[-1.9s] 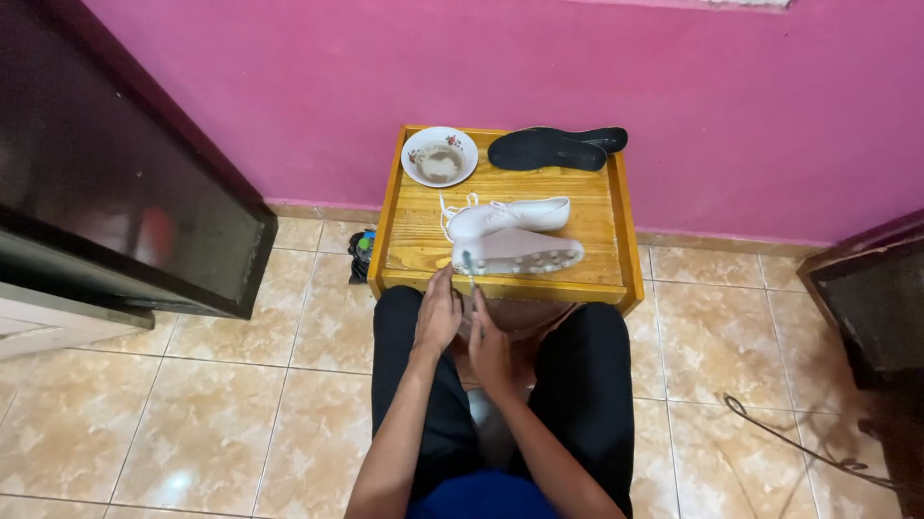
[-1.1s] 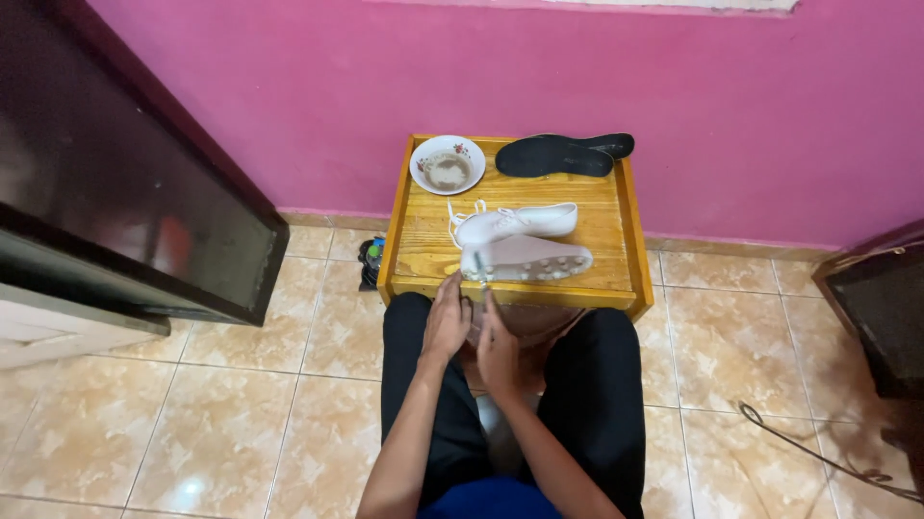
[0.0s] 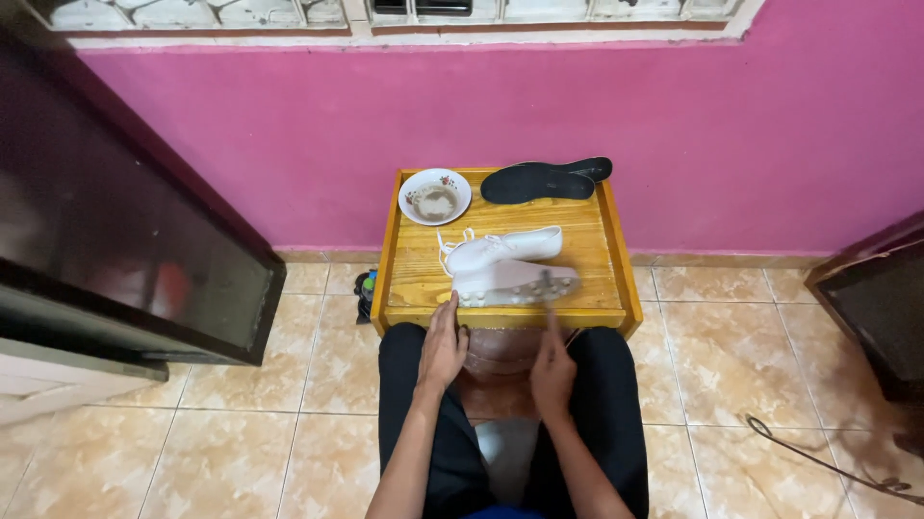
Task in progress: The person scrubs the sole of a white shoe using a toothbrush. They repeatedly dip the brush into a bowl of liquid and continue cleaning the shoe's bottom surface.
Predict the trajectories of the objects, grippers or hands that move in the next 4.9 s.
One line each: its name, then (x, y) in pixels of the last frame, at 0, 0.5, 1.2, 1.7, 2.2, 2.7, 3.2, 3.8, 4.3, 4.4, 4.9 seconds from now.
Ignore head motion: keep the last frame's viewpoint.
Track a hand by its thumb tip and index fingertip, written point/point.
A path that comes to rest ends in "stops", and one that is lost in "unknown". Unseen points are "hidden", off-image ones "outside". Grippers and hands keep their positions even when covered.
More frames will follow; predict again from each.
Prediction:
toothbrush: (549, 297) (546, 296) (579, 294) (533, 303) (565, 297) (540, 304) (568, 301) (562, 304) (559, 296) (551, 298) (564, 297)
right hand: (551, 337)/(555, 309) (550, 339)/(553, 310) (575, 332)/(584, 307) (540, 342)/(541, 313) (564, 338)/(574, 309) (538, 347)/(545, 318) (567, 337)/(573, 313) (560, 339)/(568, 314) (559, 323)/(566, 296) (545, 332)/(548, 312) (564, 333)/(569, 306)

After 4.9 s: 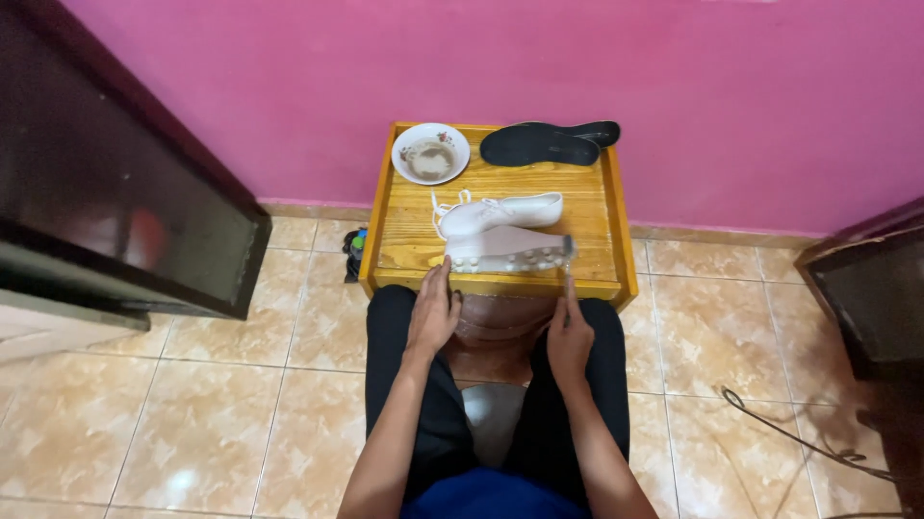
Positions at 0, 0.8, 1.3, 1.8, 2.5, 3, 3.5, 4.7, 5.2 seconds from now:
toothbrush: (567, 267) (541, 265) (557, 267) (564, 266) (575, 269) (549, 270) (541, 271) (474, 266) (456, 271)
right hand: (565, 302)/(572, 276) (546, 309)/(549, 283) (556, 305)/(563, 278) (560, 305)/(569, 277) (574, 303)/(581, 278) (554, 306)/(559, 277) (539, 310)/(545, 279) (476, 301)/(478, 275) (463, 303)/(462, 275)

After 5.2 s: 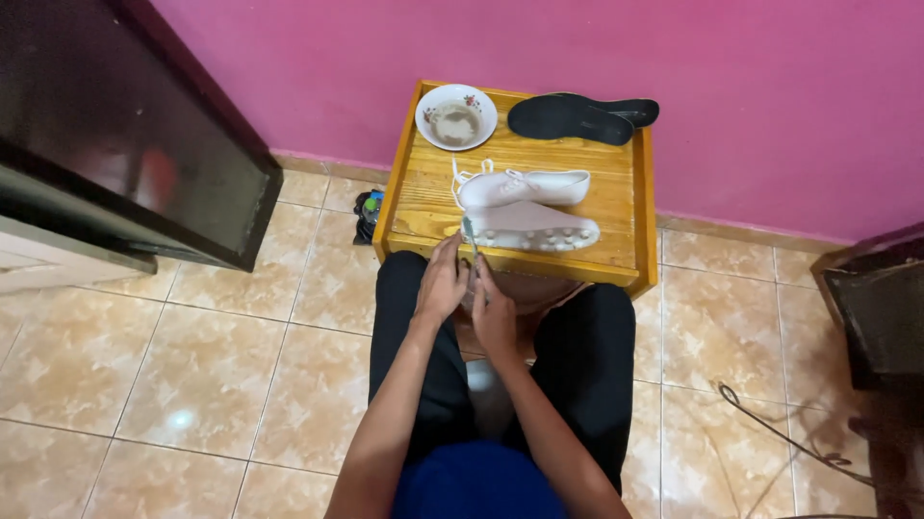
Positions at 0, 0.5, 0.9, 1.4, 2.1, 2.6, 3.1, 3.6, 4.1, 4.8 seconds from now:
toothbrush: (474, 247) (466, 248) (469, 242) (474, 246) (479, 240) (500, 245) (552, 252) (585, 250) stops
right hand: (478, 280)/(479, 251) (481, 283)/(476, 253) (480, 280)/(474, 248) (482, 285)/(481, 251) (494, 273)/(492, 244) (500, 286)/(505, 257) (550, 285)/(557, 261) (578, 282)/(585, 265) (580, 282)/(591, 258) (579, 283)/(588, 258)

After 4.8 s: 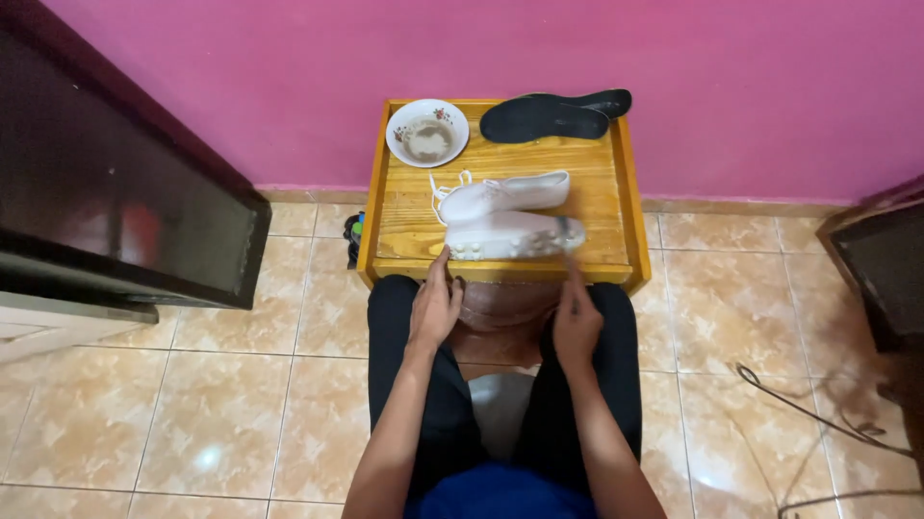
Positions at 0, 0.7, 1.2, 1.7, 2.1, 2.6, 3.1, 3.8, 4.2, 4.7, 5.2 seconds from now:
toothbrush: (566, 249) (564, 247) (579, 254) (583, 254) (550, 259) (575, 252) (526, 262) (537, 263) (578, 242) (556, 239) (466, 246)
right hand: (569, 284)/(576, 257) (559, 283)/(563, 259) (576, 287)/(584, 263) (584, 282)/(589, 260) (551, 288)/(555, 263) (574, 281)/(580, 257) (534, 300)/(532, 275) (532, 299)/(535, 272) (574, 278)/(582, 253) (555, 276)/(560, 248) (475, 286)/(473, 255)

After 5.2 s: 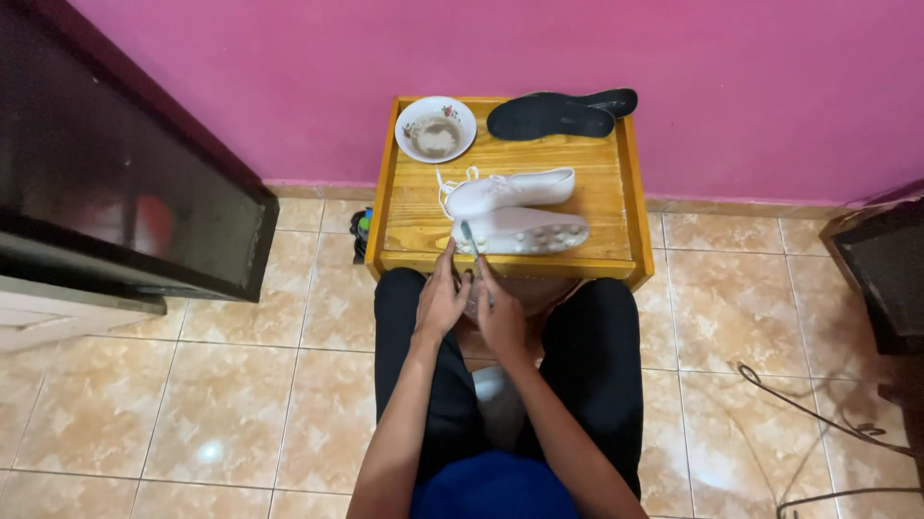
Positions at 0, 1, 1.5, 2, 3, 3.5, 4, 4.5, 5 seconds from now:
toothbrush: (474, 249) (608, 262) (576, 247) (458, 144) (451, 145) (516, 220) (497, 251) (495, 268) (489, 268)
white shoe with studded sole: (520, 232) (523, 232) (512, 228) (502, 241) (503, 231) (513, 224) (524, 221) stops
left hand: (466, 275)/(452, 239) (488, 223)/(466, 214) (478, 227)/(459, 245) (473, 248)/(450, 244) (489, 269)/(475, 227) (481, 261)/(468, 221) (493, 254)/(466, 231) (493, 259)/(464, 233) (489, 260)/(463, 225)
right hand: (482, 290)/(480, 259) (609, 295)/(604, 290) (575, 282)/(577, 276) (475, 156)/(479, 153) (459, 141)/(467, 146) (525, 249)/(521, 230) (508, 286)/(505, 264) (504, 299)/(501, 276) (499, 302)/(498, 278)

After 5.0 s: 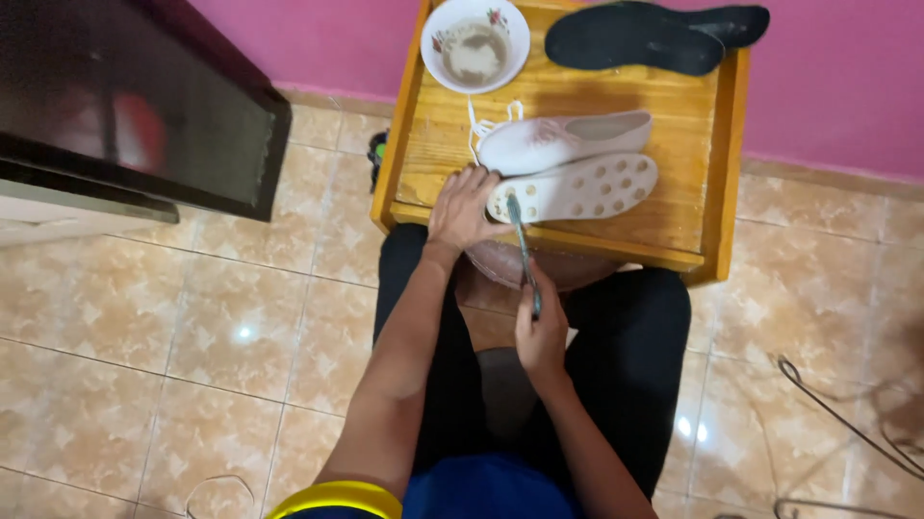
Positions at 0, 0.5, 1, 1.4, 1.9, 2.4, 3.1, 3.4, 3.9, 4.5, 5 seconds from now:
toothbrush: (523, 245) (509, 230) (509, 235) (511, 243) (510, 223) (508, 228) (505, 231) (509, 228) (506, 241) (496, 242) (505, 233)
right hand: (528, 289)/(532, 259) (513, 274)/(515, 240) (515, 282)/(516, 250) (518, 292)/(519, 260) (518, 270)/(522, 236) (521, 274)/(521, 236) (519, 280)/(515, 244) (515, 280)/(511, 248) (520, 286)/(516, 252) (514, 292)/(508, 255) (518, 275)/(515, 243)

